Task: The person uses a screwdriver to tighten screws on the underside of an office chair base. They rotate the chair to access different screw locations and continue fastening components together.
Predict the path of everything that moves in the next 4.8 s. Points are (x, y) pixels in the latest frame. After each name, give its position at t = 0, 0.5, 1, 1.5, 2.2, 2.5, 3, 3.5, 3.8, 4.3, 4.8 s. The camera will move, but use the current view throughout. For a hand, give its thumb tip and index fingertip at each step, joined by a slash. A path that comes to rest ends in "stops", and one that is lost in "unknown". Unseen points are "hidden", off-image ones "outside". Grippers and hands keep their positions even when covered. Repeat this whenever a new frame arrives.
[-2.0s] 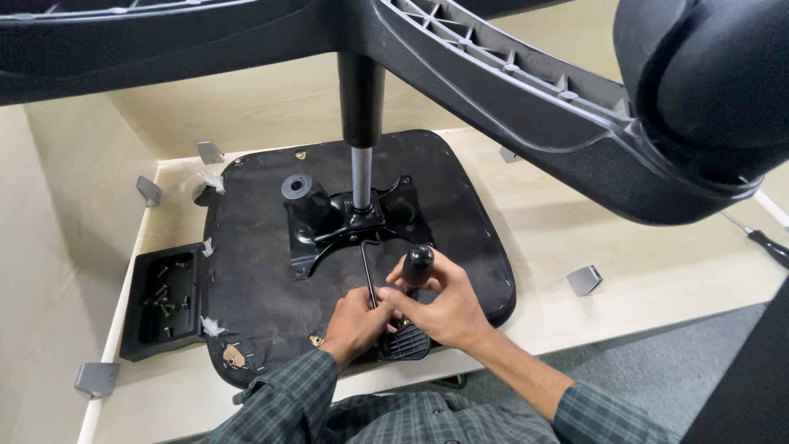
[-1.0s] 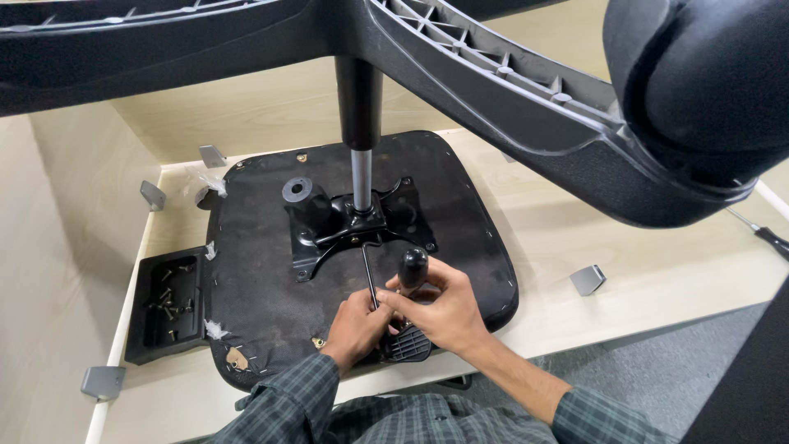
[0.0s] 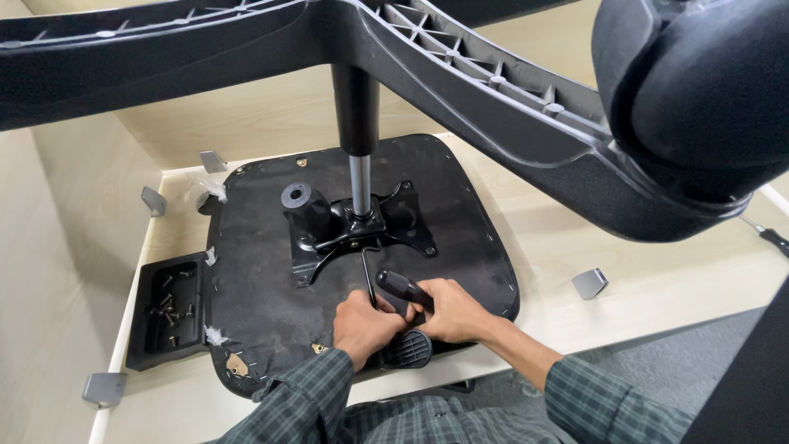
right hand: (414, 334)/(418, 319) (411, 331)/(412, 317) (411, 333)/(415, 314) (410, 335)/(413, 315) (407, 334)/(411, 315) (408, 335)/(415, 316) (404, 328)/(427, 321) (412, 335)/(415, 319) (414, 328)/(416, 320) (410, 317)/(431, 319) (410, 333)/(422, 320)

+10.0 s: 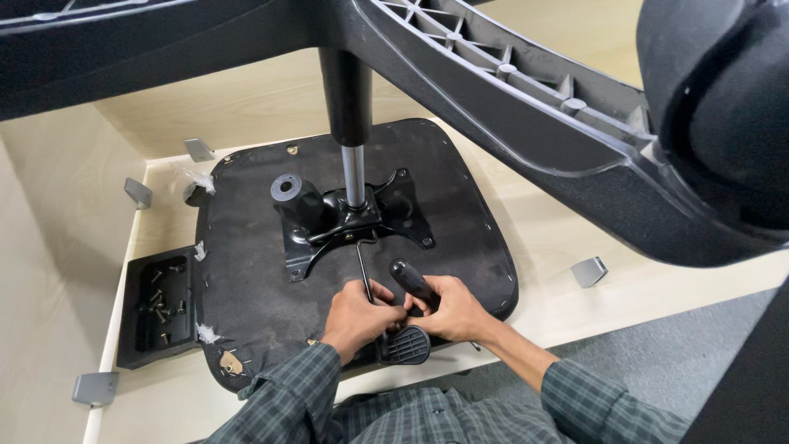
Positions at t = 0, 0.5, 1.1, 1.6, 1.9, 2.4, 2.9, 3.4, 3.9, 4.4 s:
black-handled screwdriver: (414, 284) (416, 284) (412, 243) (417, 248) (404, 253) (405, 253) (399, 246) (404, 250) (405, 237) (406, 287)
left hand: (400, 311)/(386, 301) (403, 311)/(385, 303) (400, 318)/(394, 300) (395, 318)/(397, 300) (398, 314)/(398, 306) (401, 316)/(402, 307) (396, 314)/(401, 304) (390, 306)/(397, 307) (394, 317)/(394, 301) (398, 311)/(383, 305)
right hand: (407, 326)/(413, 309) (410, 327)/(418, 314) (396, 262)/(401, 267) (396, 265)/(405, 269) (386, 273)/(396, 274) (394, 279)/(388, 262) (385, 277)/(392, 243) (381, 291)/(381, 255) (393, 266)/(384, 245) (411, 323)/(415, 311)

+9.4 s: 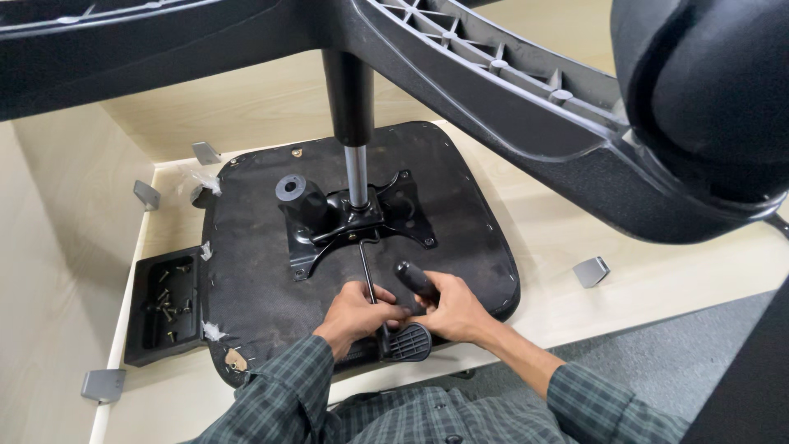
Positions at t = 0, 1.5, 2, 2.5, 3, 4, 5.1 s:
black-handled screwdriver: (418, 282) (419, 245) (382, 277) (389, 280) (422, 227) (422, 285) (420, 287)
right hand: (403, 325)/(422, 303) (402, 271)/(410, 249) (381, 303)/(384, 279) (384, 301)/(380, 280) (418, 259)/(411, 252) (414, 327)/(412, 312) (411, 318)/(418, 313)

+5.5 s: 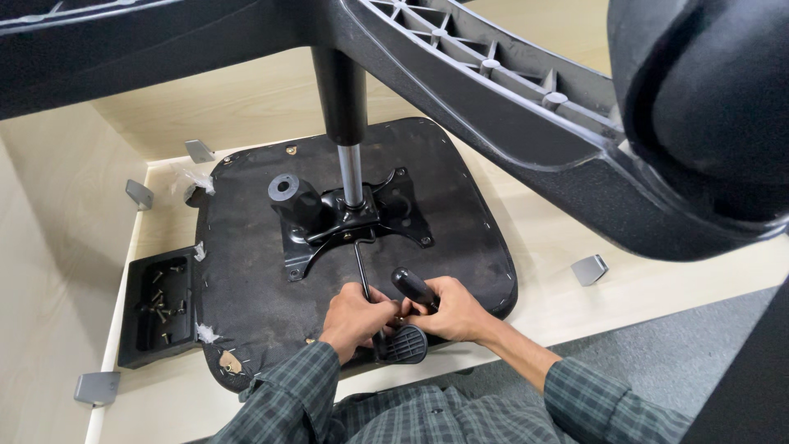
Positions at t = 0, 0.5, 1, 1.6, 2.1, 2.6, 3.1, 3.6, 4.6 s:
left hand: (394, 308)/(385, 308) (403, 322)/(385, 300) (396, 310)/(379, 298) (401, 318)/(387, 301) (395, 323)/(389, 300) (399, 316)/(388, 298) (403, 322)/(384, 303) (404, 324)/(383, 302) (393, 306)/(386, 296)

